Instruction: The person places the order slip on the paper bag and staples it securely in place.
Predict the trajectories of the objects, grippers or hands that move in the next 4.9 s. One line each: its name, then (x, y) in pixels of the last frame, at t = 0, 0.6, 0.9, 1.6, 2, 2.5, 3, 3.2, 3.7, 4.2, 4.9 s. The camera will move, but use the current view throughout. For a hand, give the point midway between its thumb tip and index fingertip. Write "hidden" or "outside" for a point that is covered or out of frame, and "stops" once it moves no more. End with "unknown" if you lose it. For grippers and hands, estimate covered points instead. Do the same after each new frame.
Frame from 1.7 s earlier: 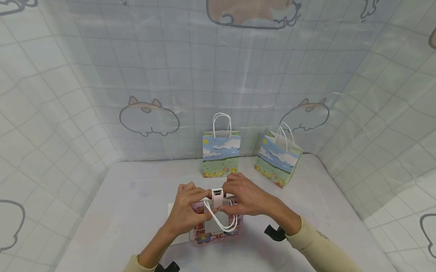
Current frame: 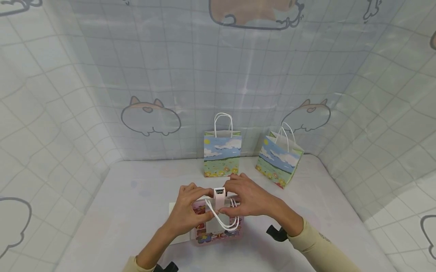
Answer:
pink cartoon paper bag: (218, 224) (218, 222) (218, 220) (218, 219) (213, 209) (201, 195) (185, 182) (178, 179) (165, 177) (158, 172) (152, 165)
white order slip: (216, 218) (217, 217) (217, 216) (218, 213) (213, 203) (200, 189) (183, 176) (177, 173) (163, 170) (157, 166) (151, 159)
small pink stapler: (220, 197) (221, 195) (222, 193) (223, 186) (239, 168) (248, 172) (247, 188) (247, 195) (248, 202) (248, 203) (253, 204)
left hand: (210, 205) (207, 205) (202, 207) (201, 204) (195, 199) (180, 188) (162, 178) (153, 177) (140, 176) (134, 171) (126, 164)
right hand: (216, 208) (215, 206) (214, 202) (215, 187) (231, 168) (240, 172) (238, 188) (238, 195) (240, 202) (241, 203) (246, 204)

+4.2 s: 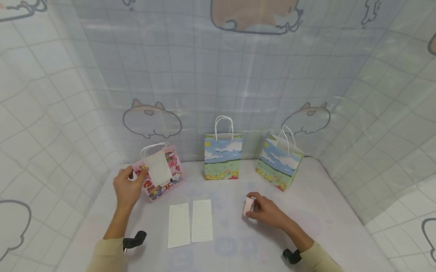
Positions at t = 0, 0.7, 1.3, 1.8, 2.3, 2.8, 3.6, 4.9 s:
pink cartoon paper bag: (159, 174) (153, 167) (150, 166) stops
white order slip: (158, 168) (152, 161) stops
left hand: (135, 173) (127, 166) (126, 164) (126, 164) (121, 164) (119, 178) (175, 205) (188, 207)
right hand: (241, 206) (247, 206) (247, 206) (247, 206) (246, 189) (240, 167) (237, 148) (231, 148)

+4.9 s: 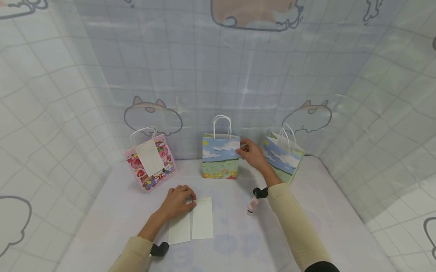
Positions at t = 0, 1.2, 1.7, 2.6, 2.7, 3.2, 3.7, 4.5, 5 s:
landscape print paper bag: (221, 157) (219, 168) (220, 176) (217, 196) (217, 197) (217, 198) (217, 200) (219, 202) (219, 204)
white order slip: (202, 218) (204, 211) (208, 203) (214, 195) (212, 196) (213, 195) (215, 196) (218, 198) (219, 199)
left hand: (189, 205) (190, 196) (193, 193) (198, 184) (197, 185) (199, 184) (202, 185) (204, 185) (203, 182)
right hand: (231, 147) (231, 158) (233, 166) (232, 185) (232, 186) (232, 189) (225, 185) stops

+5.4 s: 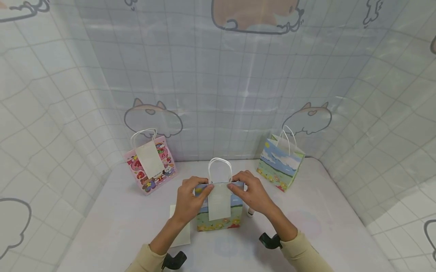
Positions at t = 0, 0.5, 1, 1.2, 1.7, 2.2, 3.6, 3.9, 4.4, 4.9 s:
right hand: (223, 187) (223, 187) (227, 186) (231, 187) (242, 192) (248, 206) (244, 212) (244, 213) (242, 215) (240, 220)

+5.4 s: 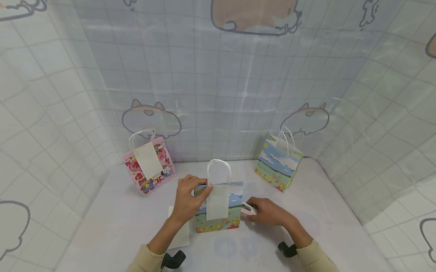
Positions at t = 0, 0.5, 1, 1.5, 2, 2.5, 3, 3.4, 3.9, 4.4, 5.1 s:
small pink stapler: (249, 209) (251, 196) (252, 183) (248, 173) (239, 169) (226, 172) (221, 179) stops
right hand: (241, 215) (241, 201) (242, 188) (239, 176) (230, 173) (218, 175) (213, 182) (209, 185) stops

